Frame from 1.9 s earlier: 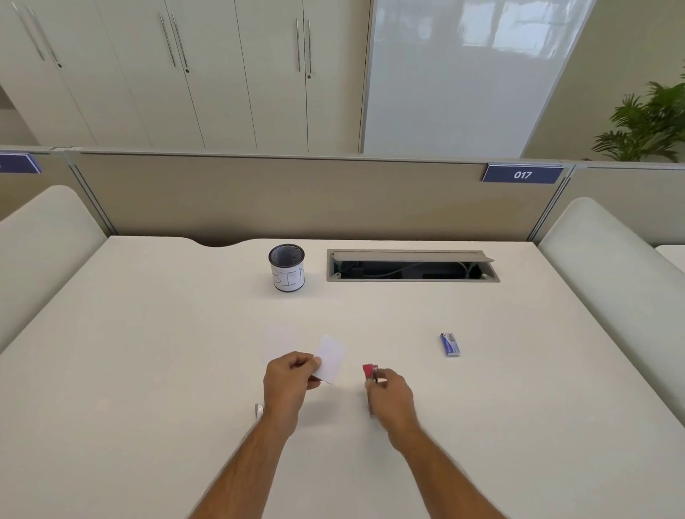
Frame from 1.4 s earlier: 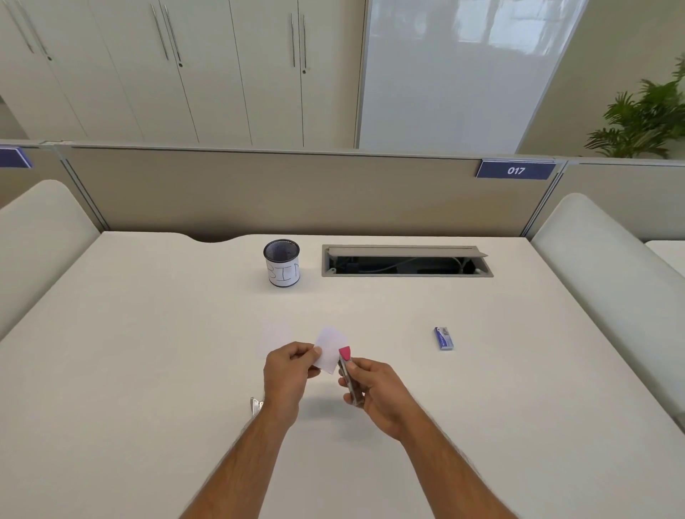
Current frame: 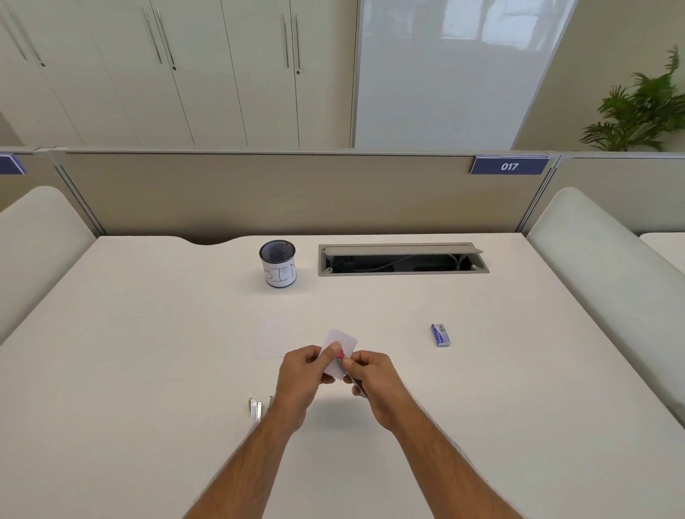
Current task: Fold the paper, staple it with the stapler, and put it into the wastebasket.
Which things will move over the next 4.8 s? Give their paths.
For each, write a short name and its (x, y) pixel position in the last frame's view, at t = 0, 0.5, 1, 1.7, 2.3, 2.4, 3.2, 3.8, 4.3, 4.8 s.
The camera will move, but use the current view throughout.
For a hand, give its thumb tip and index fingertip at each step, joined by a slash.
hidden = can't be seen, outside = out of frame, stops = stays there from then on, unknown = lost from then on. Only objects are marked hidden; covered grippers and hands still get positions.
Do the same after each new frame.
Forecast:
small folded white paper: (339, 350) (328, 350) (325, 347) (339, 351) (352, 339) (351, 338) (300, 304) (269, 240) hidden hidden
pink-tipped metal stapler: (352, 376) (360, 377) (365, 391) (367, 400) stops
left hand: (334, 343)/(337, 363) (311, 352)/(314, 357) (308, 351)/(309, 357) (323, 351)/(312, 336) (337, 343)/(333, 338) (337, 343)/(333, 339) (278, 320)/(273, 316) (251, 299)/(252, 293) (255, 284)/(257, 279) (251, 319)/(252, 315)
right hand: (338, 354)/(344, 372) (358, 367)/(359, 375) (362, 383)/(373, 391) (365, 343)/(360, 366) (345, 344)/(351, 335) (346, 344)/(352, 335) (319, 299)/(317, 300) (283, 238)/(275, 234) (274, 249)/(274, 253) (279, 257)/(278, 264)

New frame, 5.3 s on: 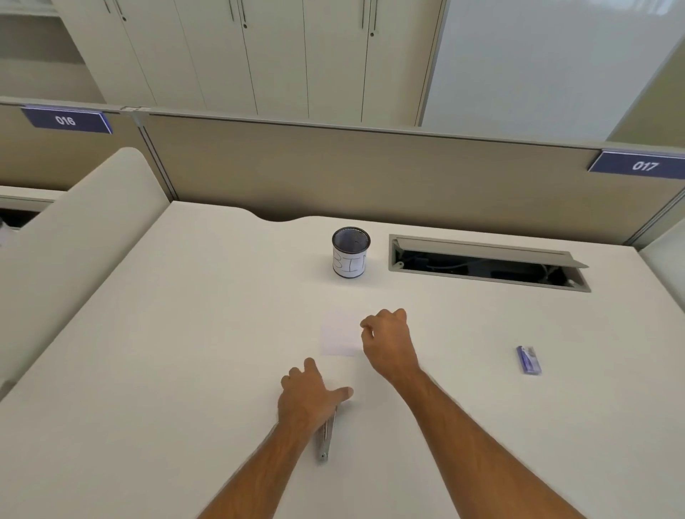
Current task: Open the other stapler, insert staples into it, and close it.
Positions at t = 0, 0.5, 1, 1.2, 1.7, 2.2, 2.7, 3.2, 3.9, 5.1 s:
grey metal stapler: (325, 434) (329, 416) (358, 408) (362, 406) (362, 404) (359, 406) (365, 403) (369, 399) (384, 372) (394, 399)
left hand: (351, 390)/(314, 375) (339, 416)/(320, 418) (365, 404)/(348, 406) (351, 389)/(353, 382) (360, 373)/(364, 373) (361, 370)/(361, 373) (363, 366)/(362, 371) (340, 360)/(340, 351) (342, 390)/(353, 374) (410, 389)/(417, 340)
right hand: (372, 327)/(365, 327) (377, 383)/(366, 380) (368, 397)/(364, 389) (369, 391)/(367, 382) (369, 380)/(361, 371) (363, 385)/(360, 382) (369, 383)/(370, 384) (398, 372)/(397, 359) (426, 358)/(421, 345) (412, 340)/(407, 330)

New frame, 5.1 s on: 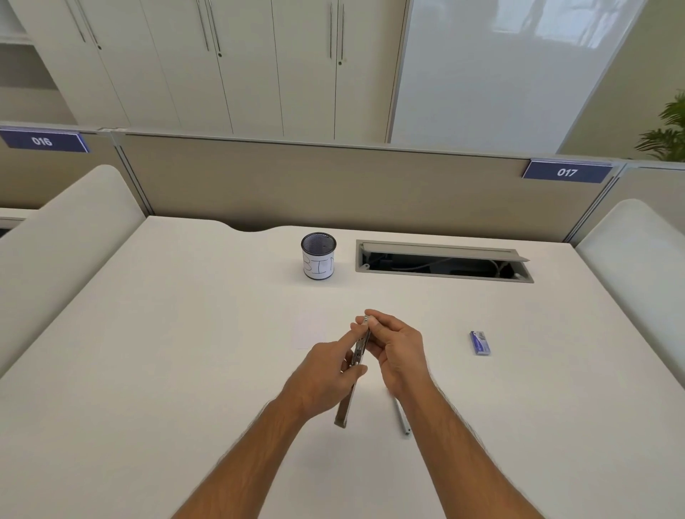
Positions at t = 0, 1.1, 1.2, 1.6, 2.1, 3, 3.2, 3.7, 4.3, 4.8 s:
grey metal stapler: (353, 373) (351, 383) (351, 382) (351, 380) (359, 357) (348, 347) (343, 345) (337, 348) (337, 351) (323, 358)
left hand: (367, 363)/(370, 320) (361, 360)/(363, 356) (361, 360)/(361, 356) (358, 347)/(355, 354) (358, 355)/(363, 345) (351, 350)/(347, 361) (344, 351)/(341, 360) (337, 356)/(338, 359) (333, 363)/(338, 361) (318, 364)/(319, 371)
right hand: (369, 323)/(365, 314) (362, 333)/(357, 327) (363, 332)/(358, 327) (366, 331)/(361, 326) (379, 327)/(373, 320) (371, 315)/(367, 306) (367, 316)/(367, 305) (343, 341)/(339, 345) (344, 350)/(339, 357) (352, 340)/(343, 341)

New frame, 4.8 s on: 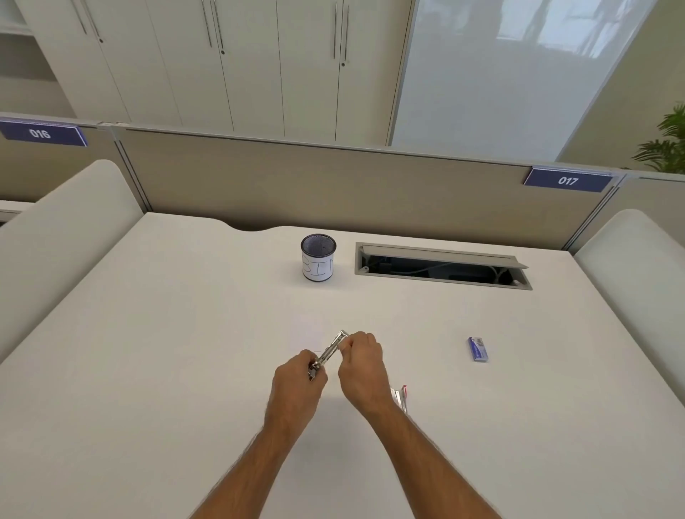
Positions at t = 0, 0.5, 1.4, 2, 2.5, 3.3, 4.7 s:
grey metal stapler: (321, 362) (306, 374) (313, 370) stops
small blue staple box: (477, 349) (477, 349) (477, 349) (477, 349) (477, 349) (477, 349) (452, 334)
left hand: (316, 368)/(316, 375) (297, 381)/(299, 384) (312, 347)/(302, 347) (302, 264)/(302, 266) (302, 255)/(302, 260) (318, 284)/(319, 288) (447, 329)/(437, 323)
right hand: (351, 344)/(342, 345) (352, 356)/(341, 355) (344, 342)/(335, 344) (340, 264)/(333, 267) (330, 239)/(329, 245) (355, 271)/(348, 273) (452, 342)/(460, 342)

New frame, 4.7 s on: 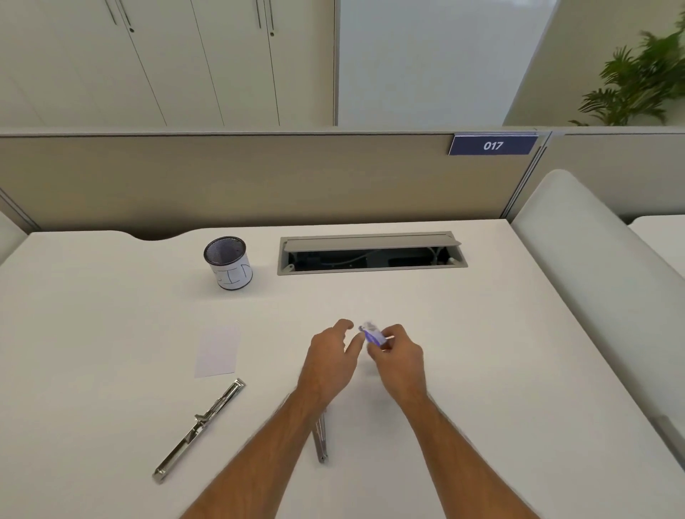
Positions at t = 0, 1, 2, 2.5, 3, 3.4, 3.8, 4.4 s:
small blue staple box: (372, 334) (215, 347) (222, 351) (222, 347) (230, 345) (232, 341) (232, 344) (251, 350)
left hand: (360, 333)/(353, 325) (201, 345)/(195, 346) (209, 346)/(204, 349) (209, 341)/(206, 344) (214, 338)/(211, 340) (212, 339)/(210, 330) (220, 341)/(220, 334) (242, 349)/(246, 342)
right hand: (371, 344)/(380, 342) (219, 370)/(218, 351) (231, 358)/(238, 354) (241, 355)/(225, 356) (254, 339)/(240, 338) (251, 347)/(254, 342) (246, 352)/(240, 351) (250, 361)/(257, 349)

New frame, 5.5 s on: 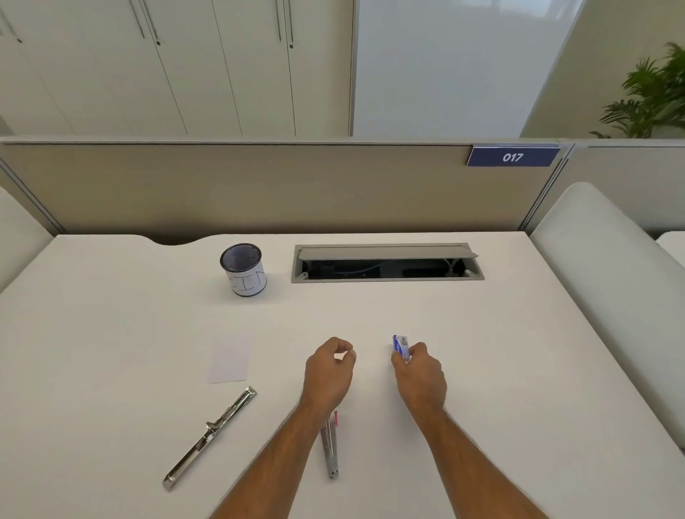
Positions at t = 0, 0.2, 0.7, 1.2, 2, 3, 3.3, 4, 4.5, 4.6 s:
left hand: (348, 351)/(353, 350) (351, 350)/(357, 349) (353, 362)/(350, 355) (284, 382)/(284, 382) (201, 388)/(193, 371) (211, 435)/(210, 430) (210, 427)/(214, 420) stops
right hand: (400, 352)/(410, 363) (403, 355)/(412, 364) (389, 340)/(377, 356) (298, 345)/(280, 360) (218, 391)/(207, 384) (242, 398)/(240, 402) (242, 405)/(236, 412) (233, 412)/(232, 416) stops

